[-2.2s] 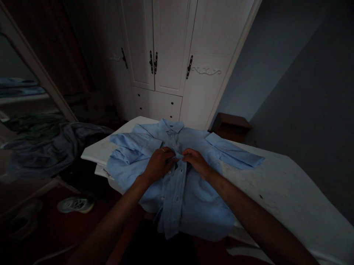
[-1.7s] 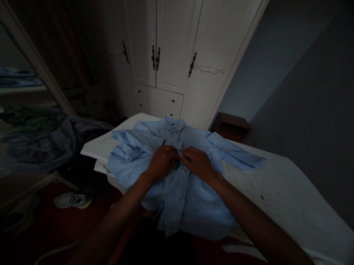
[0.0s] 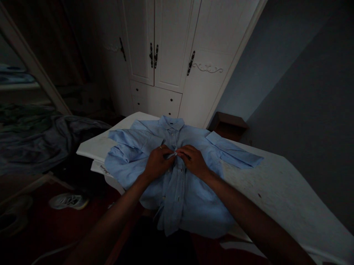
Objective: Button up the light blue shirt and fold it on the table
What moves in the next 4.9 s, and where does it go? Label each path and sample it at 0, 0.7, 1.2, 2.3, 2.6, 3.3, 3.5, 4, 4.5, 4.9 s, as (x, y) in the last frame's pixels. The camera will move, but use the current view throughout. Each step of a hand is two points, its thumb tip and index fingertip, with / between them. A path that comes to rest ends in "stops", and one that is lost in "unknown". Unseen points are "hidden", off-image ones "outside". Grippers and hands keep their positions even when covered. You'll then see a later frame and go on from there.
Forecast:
left hand: (175, 155)/(177, 155) (179, 156)/(177, 157) (176, 156)/(175, 157) (171, 152)/(172, 150) (176, 153)/(175, 158) unknown
right hand: (178, 153)/(174, 153) (179, 154)/(174, 155) (178, 154)/(174, 155) (184, 152)/(184, 152) (188, 155)/(187, 155) (179, 151)/(176, 145) (173, 150)/(173, 147) (177, 142)/(178, 145) (178, 142)/(179, 145) (177, 146)/(176, 145)

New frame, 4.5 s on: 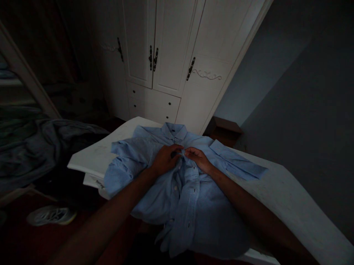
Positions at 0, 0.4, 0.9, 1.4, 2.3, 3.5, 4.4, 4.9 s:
left hand: (180, 156)/(184, 149) (179, 156)/(182, 147) (181, 157)/(182, 147) (180, 158)/(181, 149) (179, 156)/(179, 151) (179, 159)/(180, 154) (181, 157)/(176, 151) (179, 157)/(177, 152)

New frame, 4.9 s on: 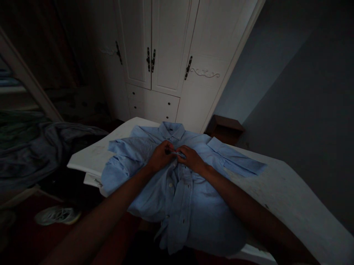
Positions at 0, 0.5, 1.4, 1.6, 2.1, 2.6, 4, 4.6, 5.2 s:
left hand: (175, 155)/(172, 150) (172, 151)/(167, 147) (172, 148)/(173, 147) stops
right hand: (177, 156)/(174, 154) (179, 153)/(178, 153) (180, 151)/(179, 148) (176, 151)/(177, 147) (175, 145)/(174, 143) (177, 146)/(174, 144) (176, 144)/(176, 149) (177, 145)/(177, 149) (177, 147)/(171, 146)

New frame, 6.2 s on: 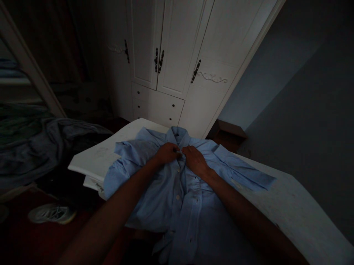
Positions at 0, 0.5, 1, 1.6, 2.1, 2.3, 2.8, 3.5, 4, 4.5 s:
left hand: (180, 155)/(179, 154) (181, 154)/(180, 152) (182, 153)/(181, 150) (180, 151)/(181, 150) (177, 152)/(178, 143) (179, 153)/(179, 142) (180, 154)/(181, 150) (177, 153)/(181, 149) (179, 154)/(183, 147) (180, 151)/(182, 146)
right hand: (186, 154)/(182, 154) (185, 151)/(182, 153) (184, 150)/(183, 152) (185, 149)/(185, 151) (191, 151)/(190, 153) (187, 157)/(188, 159) (175, 153)/(180, 151) (182, 153)/(182, 153) (184, 154)/(184, 154) (183, 152)/(182, 151)

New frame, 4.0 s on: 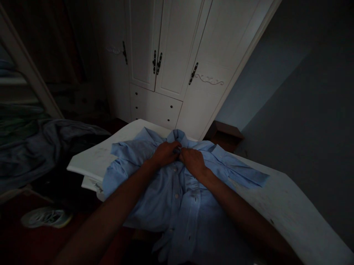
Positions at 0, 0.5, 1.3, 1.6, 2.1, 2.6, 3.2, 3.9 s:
left hand: (177, 154)/(181, 147) (178, 151)/(181, 146) (181, 151)/(181, 148) (182, 153)/(181, 148) (182, 152)/(181, 148) (182, 152)/(179, 148) (179, 148)/(180, 146) (174, 141)/(175, 144)
right hand: (182, 154)/(182, 154) (182, 152)/(180, 152) (183, 151)/(180, 152) (182, 151)/(181, 152) (183, 150)/(181, 151) (183, 150)/(182, 151) (183, 149)/(181, 151) (187, 145)/(186, 143)

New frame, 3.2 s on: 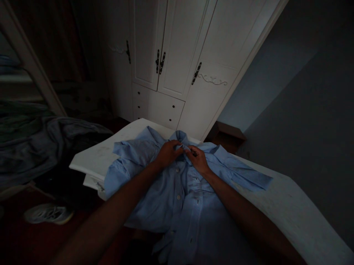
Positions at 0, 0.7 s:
left hand: (181, 148)/(182, 147) (176, 141)/(177, 145)
right hand: (185, 150)/(183, 151) (190, 145)/(188, 144)

